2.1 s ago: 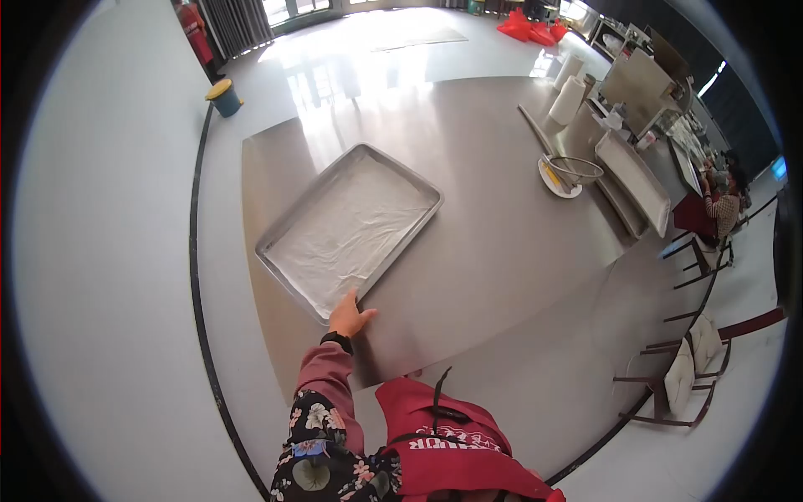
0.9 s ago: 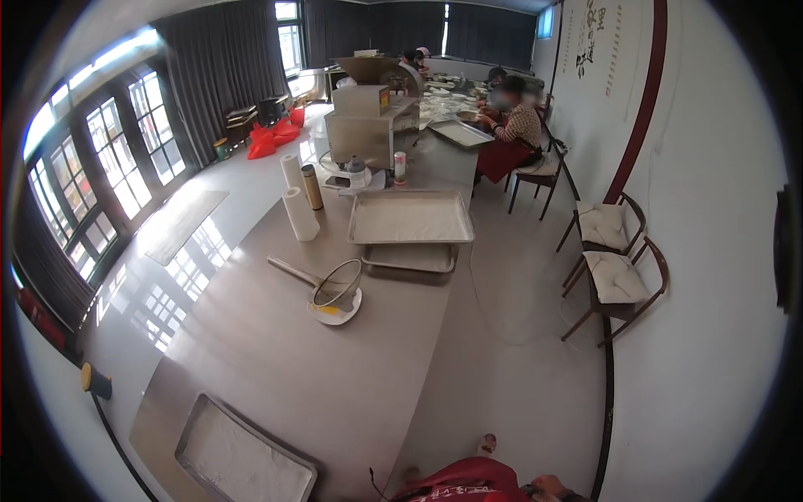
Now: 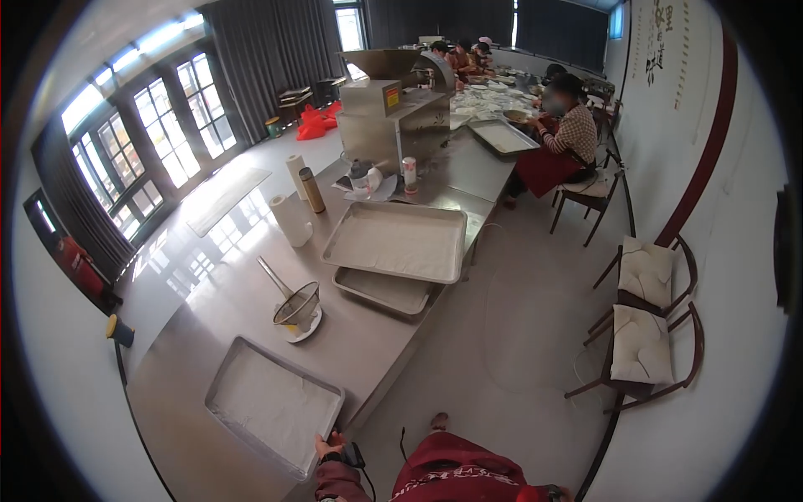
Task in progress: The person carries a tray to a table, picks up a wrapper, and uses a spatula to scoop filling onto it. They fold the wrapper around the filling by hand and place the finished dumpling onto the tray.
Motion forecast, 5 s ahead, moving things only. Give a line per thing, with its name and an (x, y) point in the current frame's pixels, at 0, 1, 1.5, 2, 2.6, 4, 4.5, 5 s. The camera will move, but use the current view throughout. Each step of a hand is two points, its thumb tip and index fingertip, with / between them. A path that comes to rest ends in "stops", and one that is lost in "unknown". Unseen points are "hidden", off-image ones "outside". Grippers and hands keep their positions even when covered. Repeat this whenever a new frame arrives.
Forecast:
paper-lined metal tray: (275, 404) (309, 366) hidden hidden hidden hidden hidden hidden
paper-lined metal tray: (397, 241) (398, 250) (471, 212) (603, 191) (638, 162) hidden hidden hidden
left hand: (312, 434)/(323, 432) (407, 294)/(402, 287) (483, 242)/(474, 243) (582, 208)/(581, 213) (624, 170)/(621, 178) unknown
right hand: (550, 490)/(550, 484) (588, 347)/(588, 349) (612, 290)/(610, 296) (635, 217)/(625, 220) (644, 204)/(646, 208) unknown

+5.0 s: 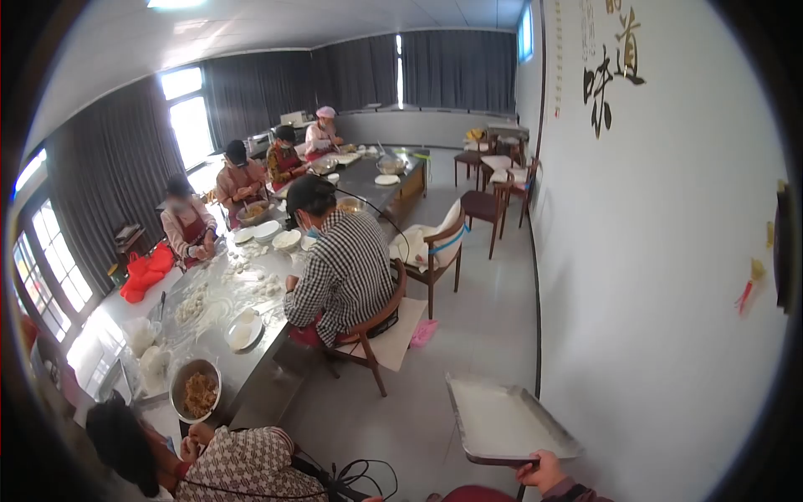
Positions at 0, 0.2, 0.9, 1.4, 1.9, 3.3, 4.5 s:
paper-lined metal tray: hidden (517, 388) (527, 241) (510, 181) (476, 167) (375, 190) (375, 190)

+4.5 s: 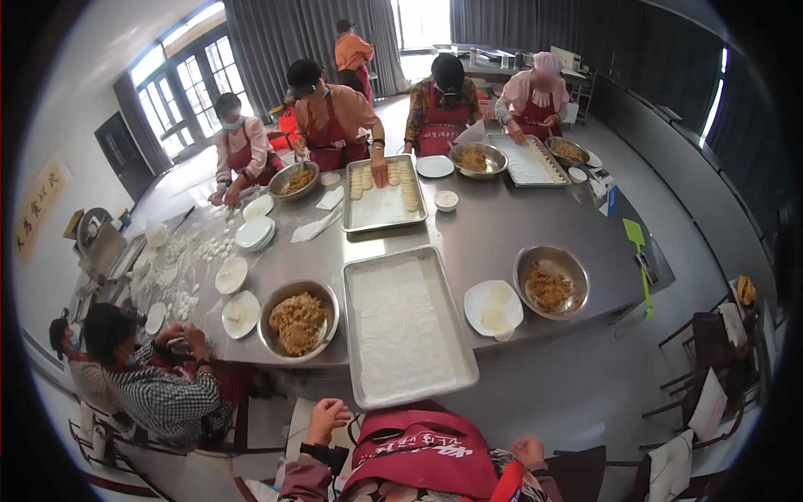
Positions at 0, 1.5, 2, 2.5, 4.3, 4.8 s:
paper-lined metal tray: (406, 325) (402, 302) (398, 308) stops
left hand: (340, 402)/(341, 402) (268, 354)/(271, 357) (261, 346)/(264, 349) (242, 338)/(242, 336) unknown
right hand: (524, 436)/(520, 438) (446, 378)/(444, 383) (454, 376)/(451, 380) (451, 373)/(451, 375) unknown

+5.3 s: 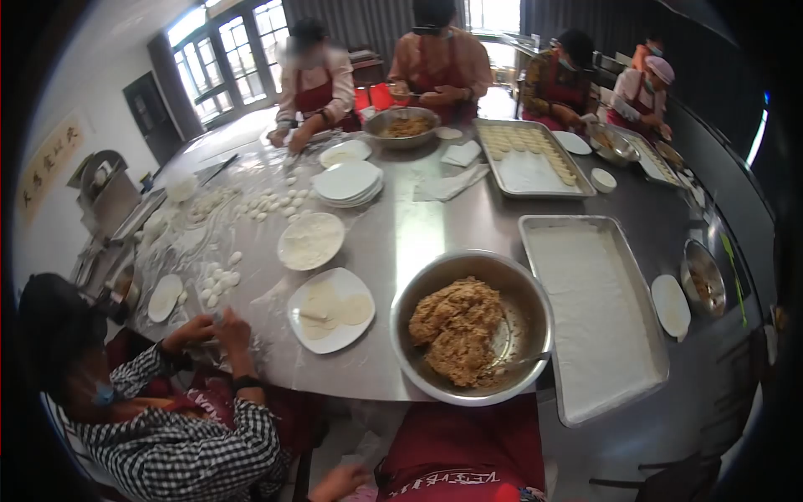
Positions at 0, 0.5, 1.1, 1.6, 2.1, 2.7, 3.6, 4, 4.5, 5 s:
round dumpling wrapper: (355, 310) (355, 310) (355, 310) (373, 326) (376, 337) (379, 350) (480, 371) (472, 364) (411, 362) (387, 376)
left hand: (369, 483)/(367, 475) (309, 324)/(307, 309) (315, 319)/(312, 318) (361, 325)/(355, 321) (374, 339)/(368, 335) (360, 352)/(351, 345) (469, 370)/(462, 357) (448, 368)/(443, 350) (400, 370)/(411, 352) (385, 382)/(386, 361)
right hand: outside (547, 457)/(546, 456) (555, 414)/(558, 404) (571, 428)/(574, 423) (592, 408)/(600, 377) (592, 407)/(590, 374) (493, 373)/(489, 364) (480, 365)/(483, 359) (483, 381)/(486, 368) (543, 349)/(546, 352)

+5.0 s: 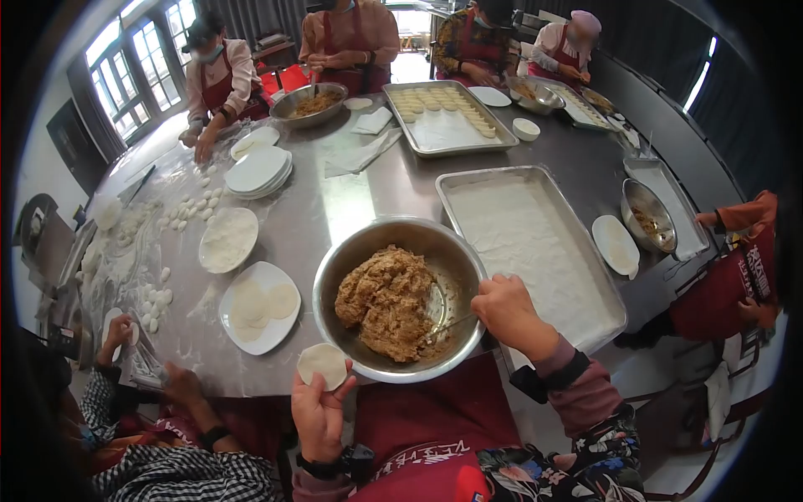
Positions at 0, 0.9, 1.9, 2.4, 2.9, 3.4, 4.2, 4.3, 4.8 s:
round dumpling wrapper: (322, 366) (326, 364) (329, 355) (340, 357) (328, 365) (334, 362) (357, 345) (364, 342) (352, 349)
flat metal filling spatula: (457, 320) (453, 311) (456, 317) (460, 329) (425, 289) (449, 302) (429, 335) (423, 342) (429, 343)
left hand: (318, 374)/(316, 352) (323, 371)/(321, 350) (303, 363)/(317, 341) (309, 362)/(333, 342) (300, 369)/(320, 351) (308, 369)/(324, 350) (315, 353)/(343, 329) (323, 349)/(354, 326) (312, 356)/(344, 334)
right hand: (479, 310)/(483, 313) (467, 307)/(465, 302) (485, 308)/(476, 309) (481, 322)/(474, 321) (441, 263)/(435, 270) (477, 311)/(470, 304) (482, 338)/(464, 331) (477, 352)/(461, 341) (472, 361)/(462, 351)

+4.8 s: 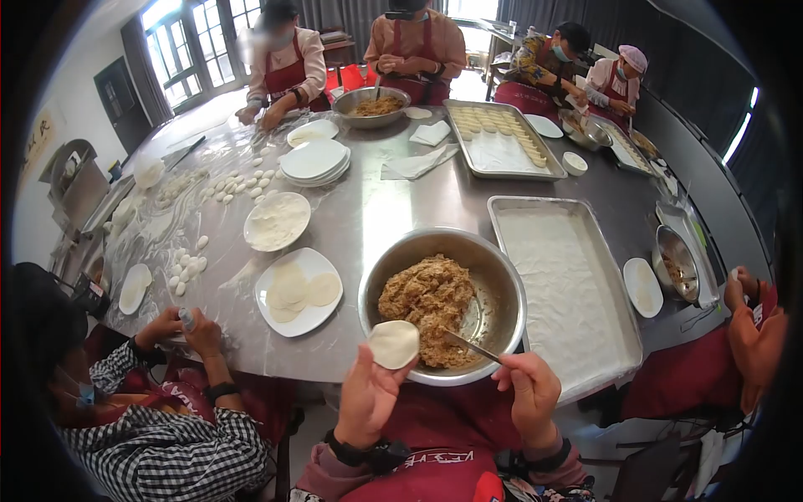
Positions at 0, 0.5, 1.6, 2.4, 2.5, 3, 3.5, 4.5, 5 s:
round dumpling wrapper: (393, 344) (410, 346) (372, 345) (374, 347) hidden hidden hidden (401, 342) (387, 338)
flat metal filling spatula: (473, 346) (476, 363) (460, 353) (466, 337) (468, 335) (475, 337) (455, 334) (433, 362) (413, 371)
left hand: (358, 344)/(390, 328) (372, 344)/(408, 328) (342, 346)/(367, 330) (347, 348)/(369, 333) unknown
right hand: (510, 368)/(503, 358) (504, 381)/(496, 371) (458, 350)/(463, 348) (486, 346)/(485, 341) (489, 345)/(488, 341) (498, 340)/(496, 336) (467, 335)/(466, 329) (457, 402)/(447, 394) (440, 420)/(423, 405)

